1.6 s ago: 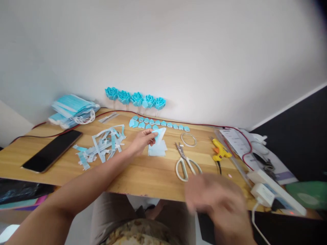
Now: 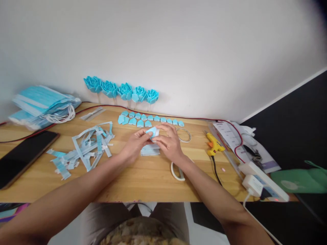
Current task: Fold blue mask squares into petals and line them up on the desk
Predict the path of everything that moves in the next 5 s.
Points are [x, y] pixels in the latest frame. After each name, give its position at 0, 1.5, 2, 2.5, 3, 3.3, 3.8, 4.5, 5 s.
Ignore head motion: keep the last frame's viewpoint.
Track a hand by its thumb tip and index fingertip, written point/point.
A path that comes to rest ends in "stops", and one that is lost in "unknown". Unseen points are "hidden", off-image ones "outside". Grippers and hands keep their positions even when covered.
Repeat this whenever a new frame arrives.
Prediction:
blue mask square folded into a petal: [153, 133] [155, 133] [156, 138] [154, 139] [154, 136] [155, 140] [153, 139] stops
left hand: [154, 133]/[153, 134] [158, 136]/[156, 138] [160, 140]/[158, 140] [158, 140]/[157, 142] [157, 138]/[157, 141] [159, 142]/[158, 145] [157, 139]/[156, 142] [155, 136]/[154, 139] [156, 137]/[154, 141]
right hand: [155, 139]/[152, 141] [157, 138]/[158, 140] [157, 138]/[158, 139] [161, 135]/[158, 136] [159, 137]/[157, 129] [157, 138]/[157, 139] [160, 140]/[153, 136] [163, 137]/[156, 130] [160, 136]/[160, 142]

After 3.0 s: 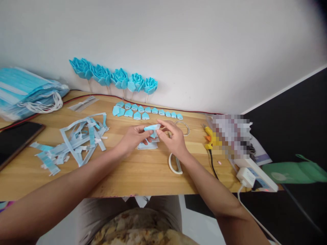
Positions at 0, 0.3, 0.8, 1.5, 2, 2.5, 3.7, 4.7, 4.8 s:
left hand: [156, 131]/[155, 134] [157, 135]/[156, 138] [156, 132]/[154, 136] [154, 129]/[152, 132] [155, 130]/[153, 134] [154, 128]/[151, 135] [158, 133]/[151, 137] [152, 128]/[148, 134] [153, 128]/[148, 133]
right hand: [158, 130]/[155, 121] [155, 131]/[155, 132] [159, 133]/[151, 129] [162, 130]/[155, 123] [158, 129]/[158, 136] [155, 133]/[159, 138] [157, 135]/[159, 140] [181, 131]/[176, 131] [180, 135]/[175, 134]

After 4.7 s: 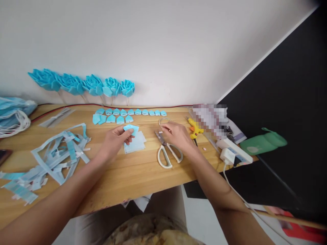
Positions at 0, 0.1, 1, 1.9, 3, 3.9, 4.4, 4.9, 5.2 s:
blue mask square folded into a petal: [131, 129] [131, 129] [132, 130] [135, 134] [135, 134] [133, 131] [138, 137] [140, 129] [142, 132]
left hand: [134, 129]/[131, 136] [135, 129]/[132, 136] [135, 130]/[133, 135] [139, 133]/[135, 139] [139, 132]/[135, 140] [134, 129]/[136, 136] [139, 134]/[136, 142] stops
right hand: [164, 127]/[160, 128] [164, 131]/[160, 131] [162, 138]/[160, 137] [148, 130]/[143, 129] [145, 135]/[138, 133] [138, 140]/[135, 132] [142, 136]/[138, 126] [143, 133]/[140, 124] [144, 132]/[141, 124]

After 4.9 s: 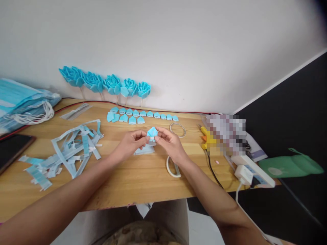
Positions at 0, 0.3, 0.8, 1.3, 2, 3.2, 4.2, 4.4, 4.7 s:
blue mask square folded into a petal: [152, 133] [154, 136] [154, 143] [149, 134] [149, 133] [151, 138] [150, 139] [149, 139] [147, 136]
left hand: [151, 138]/[147, 143] [152, 139]/[146, 144] [156, 146]/[146, 150] [151, 138]/[144, 144] [152, 138]/[145, 145] [150, 142]/[143, 147] [153, 142]/[146, 148] [152, 142]/[147, 147] [151, 138]/[145, 144]
right hand: [155, 137]/[153, 128] [156, 136]/[153, 128] [155, 138]/[152, 131] [179, 133]/[176, 135] [172, 139]/[173, 140] [159, 141]/[159, 143] [157, 139]/[158, 142] [155, 140]/[156, 142] [159, 130]/[156, 125]

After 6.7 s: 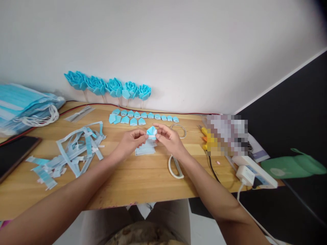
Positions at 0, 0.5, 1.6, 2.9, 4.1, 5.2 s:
blue mask square folded into a petal: [152, 133] [152, 132] [151, 132] [156, 118] [150, 122] [150, 122]
flat blue and white mask square: [145, 148] [145, 148] [145, 148] [145, 148] [145, 148] [151, 137]
left hand: [149, 136]/[145, 140] [149, 136]/[145, 141] [147, 134]/[143, 141] [149, 140]/[148, 144] [140, 126]/[141, 133] [139, 126]/[142, 132]
right hand: [156, 135]/[152, 125] [154, 137]/[152, 125] [156, 135]/[154, 124] [159, 121]/[153, 115] [152, 146]/[150, 144] [156, 138]/[156, 139]

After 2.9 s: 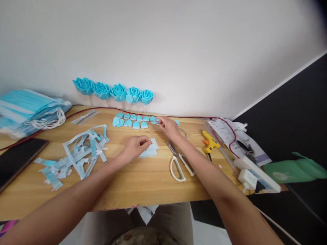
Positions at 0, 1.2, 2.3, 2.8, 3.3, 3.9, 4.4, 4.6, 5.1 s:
flat blue and white mask square: [149, 148] [149, 148] [155, 140] [158, 135] [153, 131] [155, 141] [150, 138] [151, 137] [157, 140]
left hand: [151, 142]/[150, 146] [143, 129]/[144, 136] [142, 129]/[145, 135] [148, 130]/[157, 139] [150, 135]/[150, 130] [151, 136]/[149, 139] [150, 133]/[148, 138] [152, 137]/[150, 138] [152, 141]/[151, 140]
right hand: [161, 124]/[155, 118] [154, 149]/[152, 147] [158, 141]/[158, 142] [162, 139]/[157, 138] [168, 135]/[166, 122] [160, 143]/[153, 142] [157, 144]/[154, 145] [156, 144]/[155, 144] [183, 131]/[180, 132]

